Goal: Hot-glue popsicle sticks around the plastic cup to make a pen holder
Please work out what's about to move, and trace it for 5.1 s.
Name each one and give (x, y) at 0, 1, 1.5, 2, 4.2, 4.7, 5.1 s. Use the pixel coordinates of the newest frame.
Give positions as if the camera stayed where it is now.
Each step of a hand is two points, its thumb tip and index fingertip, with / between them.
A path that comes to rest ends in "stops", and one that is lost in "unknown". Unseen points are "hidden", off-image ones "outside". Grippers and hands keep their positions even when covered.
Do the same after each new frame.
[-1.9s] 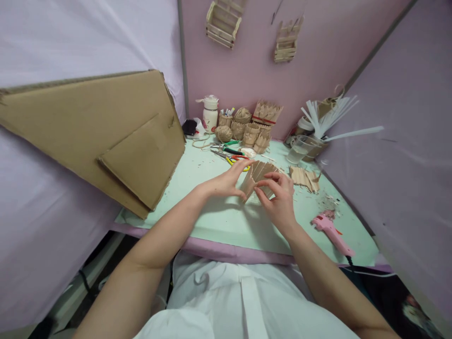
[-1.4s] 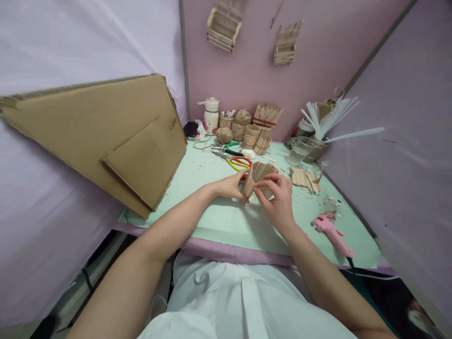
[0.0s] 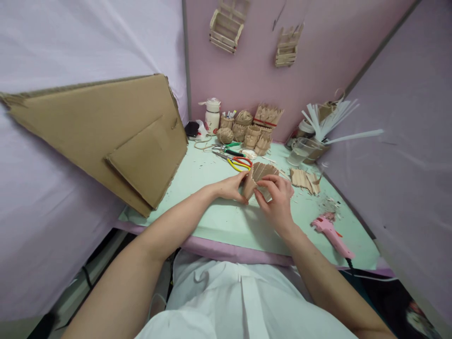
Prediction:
plastic cup pen holder covered in popsicle sticks: (260, 180) (265, 179) (269, 180) (265, 183) stops
right hand: (257, 188)/(256, 186) (255, 195)/(290, 170) (267, 178)/(292, 164) (251, 199)/(280, 176) (255, 198)/(289, 175) (262, 189)/(300, 167) (254, 199)/(281, 177)

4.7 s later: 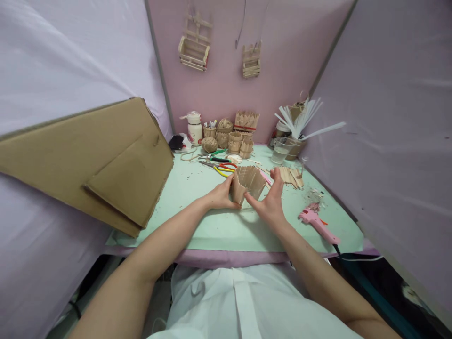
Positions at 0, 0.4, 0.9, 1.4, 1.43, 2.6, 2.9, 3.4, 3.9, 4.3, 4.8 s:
wooden popsicle stick: hidden hidden hidden hidden hidden (307, 177) (311, 185) (261, 220) (239, 202) (238, 205) (237, 208)
right hand: (246, 192)/(276, 167) (242, 202)/(264, 177) (243, 211)/(253, 188) (276, 198)/(276, 188) (283, 193)/(283, 188) (304, 178)/(308, 182) (312, 182)/(314, 191) (266, 212)/(271, 229) (247, 214)/(244, 224) (248, 215)/(243, 223) (247, 220)/(240, 217)

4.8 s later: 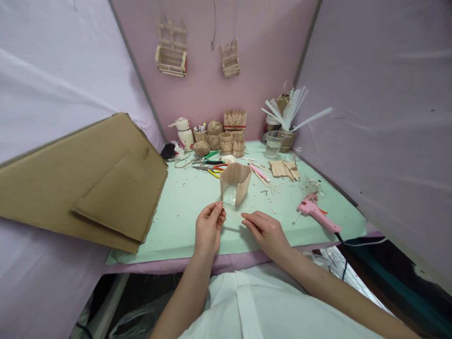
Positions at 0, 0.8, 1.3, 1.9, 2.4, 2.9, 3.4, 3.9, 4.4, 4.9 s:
plastic cup pen holder covered in popsicle sticks: (235, 184) (241, 193) (242, 195) (245, 192) (243, 194) stops
pink hot glue gun: (317, 215) (317, 215) (317, 215) (317, 215) (317, 215) (317, 215) (312, 207) (287, 218) (250, 234) (248, 235)
wooden popsicle stick: (232, 211) (222, 216) (226, 218) (235, 220) (235, 213) (218, 217) (217, 219) (218, 223) (216, 228) (215, 230)
left hand: (224, 203)/(221, 204) (207, 210)/(206, 209) (207, 210)/(206, 209) (221, 211)/(221, 211) (221, 202)/(221, 203) (205, 213)/(204, 212) (208, 220)/(207, 217) (209, 226)/(208, 223) (207, 232)/(210, 229) (208, 233)/(210, 229)
right hand: (244, 221)/(238, 219) (248, 197)/(250, 202) (260, 198)/(259, 188) (283, 204)/(277, 189) (258, 209)/(253, 189) (292, 202)/(291, 187) (307, 210)/(318, 214) unknown

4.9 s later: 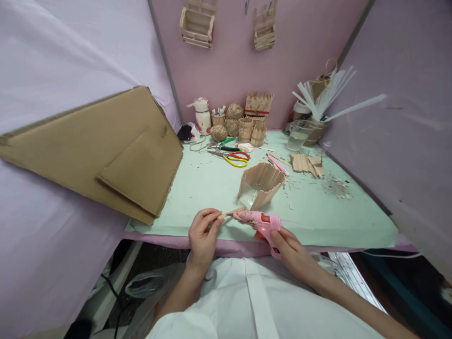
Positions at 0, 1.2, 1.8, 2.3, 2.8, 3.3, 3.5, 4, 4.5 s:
pink hot glue gun: (263, 225) (267, 222) (268, 222) (269, 218) (274, 219) (320, 213) (334, 211) (350, 220) (350, 220)
wooden popsicle stick: (227, 215) (228, 214) (228, 216) (228, 215) (229, 215) (231, 216) (232, 217) (245, 221) (251, 214)
left hand: (220, 217)/(223, 214) (219, 217)/(222, 214) (217, 219)/(219, 216) (217, 220)/(219, 217) (216, 220)/(218, 217) (217, 219)/(220, 217) (221, 220)/(223, 218) (239, 224)/(246, 219) (242, 216)/(247, 205)
right hand: (268, 227)/(254, 234) (271, 223)/(262, 237) (272, 223)/(267, 238) (274, 219)/(271, 235) (278, 224)/(274, 236) unknown

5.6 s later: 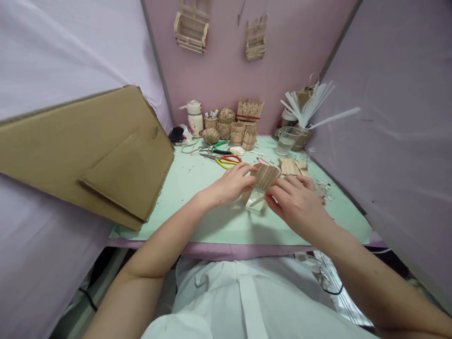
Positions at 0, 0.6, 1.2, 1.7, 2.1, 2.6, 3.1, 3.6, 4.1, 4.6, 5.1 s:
wooden popsicle stick: (259, 200) (252, 197) (253, 197) (253, 195) (253, 195) (252, 194) (252, 193) (252, 193) hidden hidden hidden
left hand: (250, 186)/(255, 189) (245, 205)/(253, 165) (249, 208)/(257, 170) (250, 207)/(257, 172) (251, 206)/(257, 172) (252, 206)/(256, 173) (252, 206)/(257, 173) (249, 207)/(256, 173) (250, 210)/(256, 171) (253, 207)/(257, 170) (253, 206)/(255, 169)
right hand: (267, 192)/(271, 200) (260, 185)/(263, 192) (259, 186)/(262, 191) (257, 185)/(261, 189) (257, 185)/(260, 189) (257, 189)/(259, 189) (258, 188)/(261, 194) (259, 188)/(261, 194) (265, 190)/(267, 171) (255, 202)/(283, 172) (252, 197)/(282, 172)

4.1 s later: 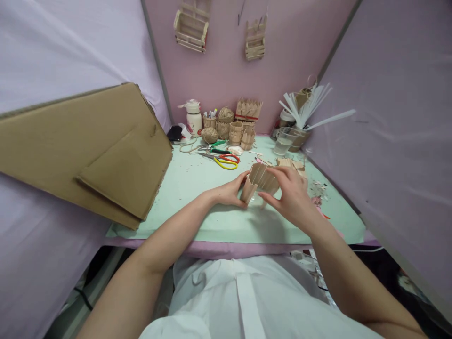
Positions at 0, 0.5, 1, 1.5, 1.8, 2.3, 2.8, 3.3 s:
right hand: (262, 190)/(264, 171) (253, 202)/(281, 172) (249, 197)/(279, 172) unknown

